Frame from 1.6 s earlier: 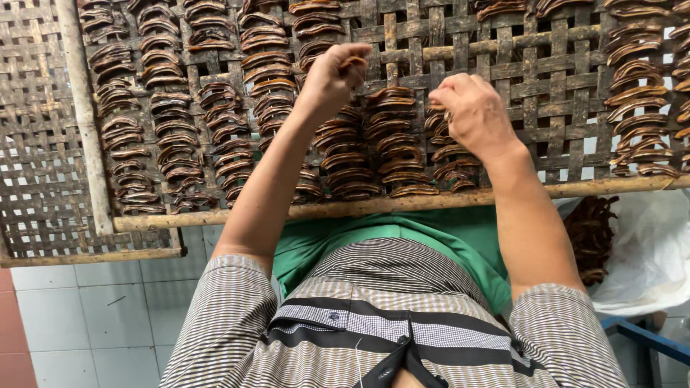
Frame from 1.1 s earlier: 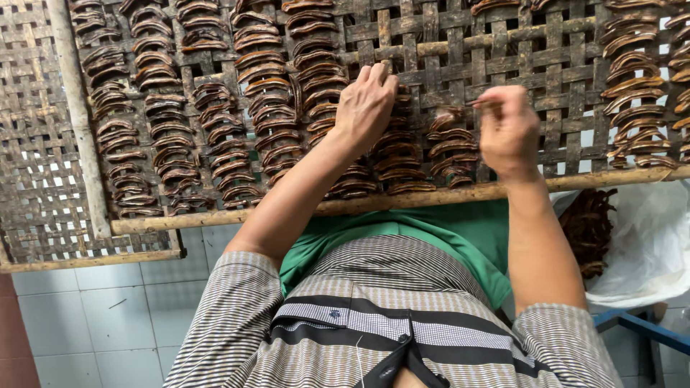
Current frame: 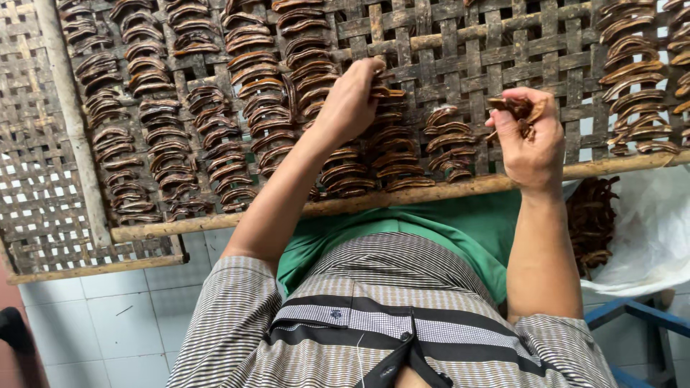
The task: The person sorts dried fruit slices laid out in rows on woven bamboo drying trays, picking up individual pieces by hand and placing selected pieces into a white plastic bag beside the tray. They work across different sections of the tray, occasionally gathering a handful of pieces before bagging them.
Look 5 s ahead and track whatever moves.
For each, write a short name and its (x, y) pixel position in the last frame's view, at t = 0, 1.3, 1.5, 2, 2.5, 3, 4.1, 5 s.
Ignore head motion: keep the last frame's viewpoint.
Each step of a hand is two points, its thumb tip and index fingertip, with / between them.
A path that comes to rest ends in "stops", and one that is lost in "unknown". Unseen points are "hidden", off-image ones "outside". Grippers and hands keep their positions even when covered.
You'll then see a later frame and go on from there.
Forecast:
handful of dried fruit slices: (377, 69) (404, 95) (429, 121) (385, 113) (374, 81) hidden (320, 133) hidden
handful of dried fruit slices: (517, 113) (489, 126) (483, 120) (436, 135) (475, 146) (451, 163) (390, 110) (575, 225)
left hand: (374, 94)/(380, 71) (413, 100)/(421, 79) (444, 141)/(443, 117) (397, 100)/(397, 103) (377, 80)/(379, 64) (378, 114)/(382, 104) (310, 102)/(321, 104) (593, 262)/(585, 224)
right hand: (492, 113)/(501, 100) (473, 123)/(480, 116) (462, 117)/(467, 112) (413, 155)/(434, 117) (470, 153)/(469, 134) (457, 158)/(452, 151) (397, 113)/(394, 103) (578, 213)/(571, 207)

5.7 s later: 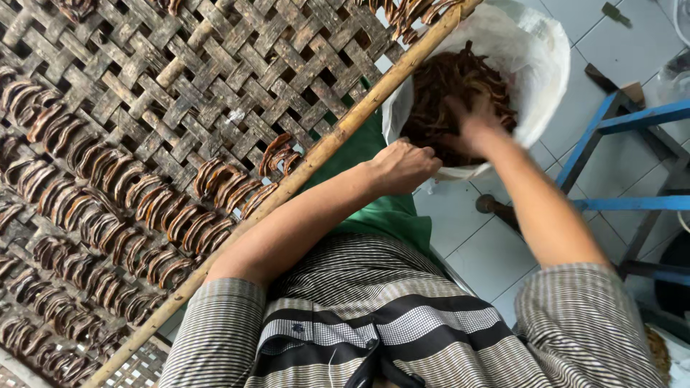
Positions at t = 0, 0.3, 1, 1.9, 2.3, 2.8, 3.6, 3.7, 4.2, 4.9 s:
white plastic bag: (483, 88) (483, 90) (466, 117) (480, 169) (472, 138) (470, 131) (507, 109) stops
left hand: (420, 175)/(426, 170) (432, 146)/(438, 131) (417, 71)/(409, 80) (477, 203)/(460, 198) (430, 104)/(421, 116) (429, 79)/(418, 78) (389, 164)/(392, 151) (329, 173)/(328, 156) (235, 192)/(216, 165) (227, 175)/(221, 156)
right hand: (444, 140)/(448, 93) (452, 166)/(444, 147) (518, 150)/(529, 145) (624, 221)/(596, 217) (558, 163)/(554, 164) (446, 229)/(453, 224) (441, 91)/(439, 79) (355, 118)/(342, 113) (277, 155)/(262, 154) (279, 156)/(265, 151)

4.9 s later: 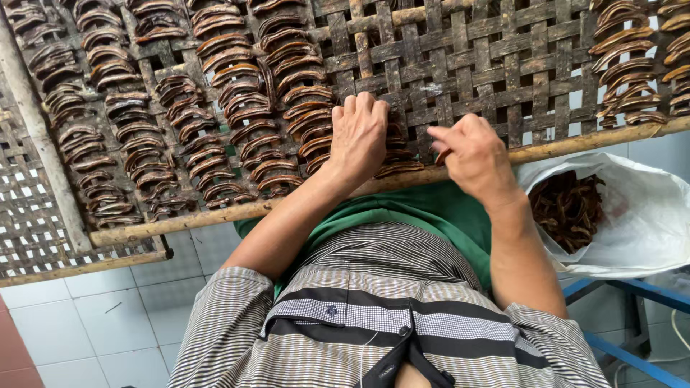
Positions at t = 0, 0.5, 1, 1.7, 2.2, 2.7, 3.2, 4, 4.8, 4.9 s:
bunch of dried fruit slices: hidden (468, 148) (419, 115) (403, 142) (390, 127) (381, 127) (380, 126) (385, 121) (334, 135) (329, 137)
left hand: (373, 129)/(382, 110) (380, 120)/(379, 115) (362, 119)/(361, 94) (277, 105)/(275, 97) (383, 154)/(372, 133) (366, 138)/(369, 139) (363, 137)/(370, 130) (361, 127)/(364, 111) (319, 109)/(322, 95) (321, 115)/(324, 99)
right hand: (440, 144)/(435, 133) (476, 132)/(476, 129) (411, 111)/(408, 101) (399, 142)/(395, 132) (397, 127)/(396, 119) (385, 122)/(384, 125) (375, 135)/(383, 124) (399, 95)/(394, 101) (402, 160)/(395, 151) (440, 124)/(435, 118)

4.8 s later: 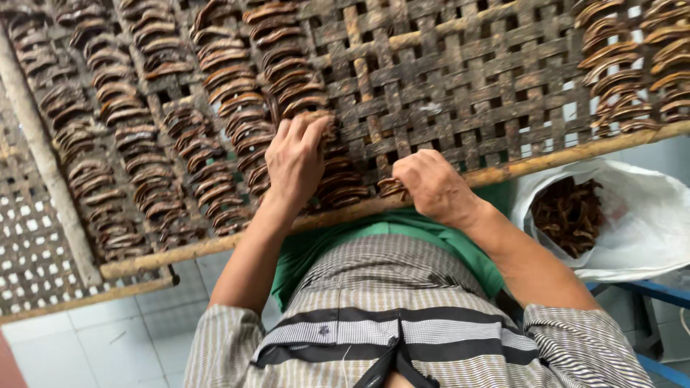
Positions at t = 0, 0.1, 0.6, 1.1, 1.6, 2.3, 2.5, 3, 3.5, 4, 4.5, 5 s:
bunch of dried fruit slices: (339, 157) (334, 159) (307, 167) (311, 178) (305, 179) (299, 182) (298, 179) (373, 117) (295, 107) (304, 114) (302, 121) (300, 116)
left hand: (323, 133)/(326, 119) (325, 139)/(328, 124) (321, 160)/(325, 145) (319, 172)/(326, 152) (309, 170)/(317, 153) (302, 172)/(308, 156) (303, 171)/(306, 154) (346, 109)/(361, 88) (243, 85)/(285, 72) (274, 90)/(300, 73) (312, 107)/(302, 95) (301, 99)/(294, 85)
right hand: (407, 177)/(399, 170) (441, 142)/(437, 137) outside outside outside outside outside (365, 128)/(381, 87) outside outside (315, 115)/(323, 104) outside

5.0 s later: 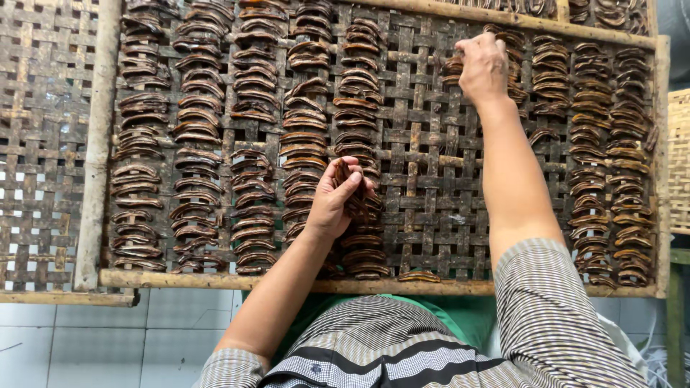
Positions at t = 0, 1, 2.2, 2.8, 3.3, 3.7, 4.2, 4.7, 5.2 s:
bunch of dried fruit slices: (350, 189) (352, 187) (355, 188) (351, 188) (376, 200) (530, 274) (547, 317) hidden hidden
small stack of dried fruit slices: (454, 70) (452, 75) (438, 56) (476, 130) (439, 211) hidden hidden hidden hidden
left hand: (357, 177)/(354, 163) (360, 179)/(356, 160) (360, 177)/(358, 160) (359, 174)/(357, 157) (366, 167)/(378, 167) (533, 259)/(531, 245) (515, 286)/(512, 272) (454, 245)/(459, 236) (443, 253)/(446, 239)
right hand: (464, 48)/(457, 40) (456, 60)/(454, 61) (429, 54)/(439, 51) (499, 108)/(491, 98) (474, 190)/(438, 183) (520, 282)/(528, 264) (528, 302)/(548, 296) (491, 312)/(492, 289) (530, 354)/(529, 350)

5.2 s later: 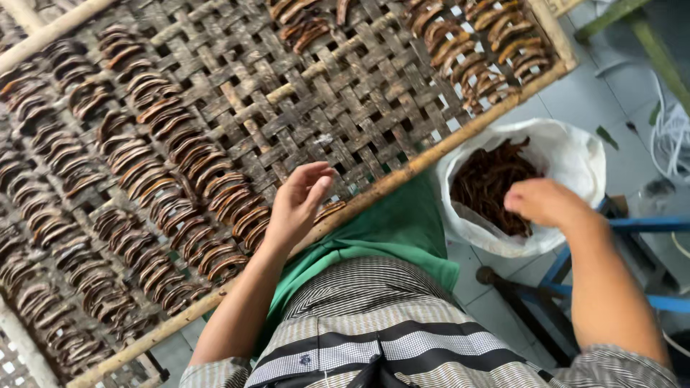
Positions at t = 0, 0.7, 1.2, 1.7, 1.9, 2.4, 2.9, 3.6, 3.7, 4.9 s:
few dried fruit slices: (474, 78) (474, 78) (455, 45) outside (375, 77) (355, 112) (345, 135) (331, 152) (329, 154) (333, 172)
left hand: (326, 180)/(327, 165) (293, 203)/(292, 191) (316, 193)/(317, 182) (331, 173)/(330, 161) (378, 126)/(370, 107) (323, 118)/(331, 118) (325, 137)/(322, 136) (303, 148)/(301, 148) (300, 149)/(298, 148) (356, 167)/(344, 155)
right hand: (506, 205)/(507, 201) (447, 64)/(450, 54) (453, 66)/(446, 58) (485, 20)/(481, 18) (395, 108)/(391, 102) (492, 59)/(491, 60) (466, 71)/(461, 64) (479, 77)/(470, 71) (480, 78)/(470, 71) (403, 95)/(410, 89)

